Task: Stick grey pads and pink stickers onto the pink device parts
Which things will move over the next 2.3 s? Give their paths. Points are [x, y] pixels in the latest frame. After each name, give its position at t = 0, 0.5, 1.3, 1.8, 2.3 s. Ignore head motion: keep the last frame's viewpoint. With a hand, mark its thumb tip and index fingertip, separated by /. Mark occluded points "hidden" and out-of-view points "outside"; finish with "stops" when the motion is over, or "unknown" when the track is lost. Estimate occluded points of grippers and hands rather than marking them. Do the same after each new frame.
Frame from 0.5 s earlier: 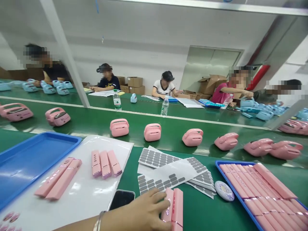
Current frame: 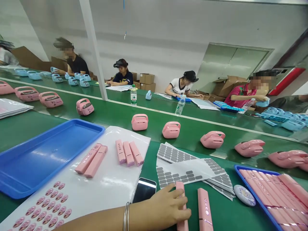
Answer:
pink stick microphone: [120, 152] [124, 152] outside outside outside
pink stick microphone: [181, 207] [177, 191] stops
left hand: [184, 215]/[189, 213] [122, 155]/[124, 157] [12, 220]/[16, 216] outside outside

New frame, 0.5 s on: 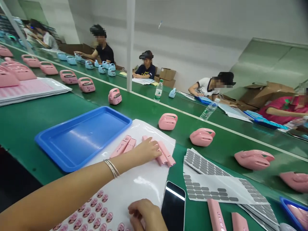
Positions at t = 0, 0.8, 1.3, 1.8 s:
pink stick microphone: [153, 150] [66, 217] [75, 230] outside
left hand: [154, 153]/[155, 156] [74, 196]/[73, 190] outside/[78, 212] outside/[99, 215]

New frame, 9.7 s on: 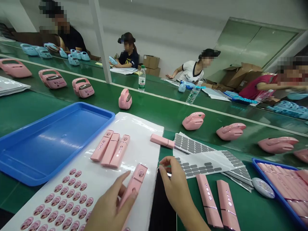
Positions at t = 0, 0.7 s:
pink stick microphone: [162, 141] [154, 172]
right hand: [164, 164]/[161, 162] [155, 161]/[152, 160]

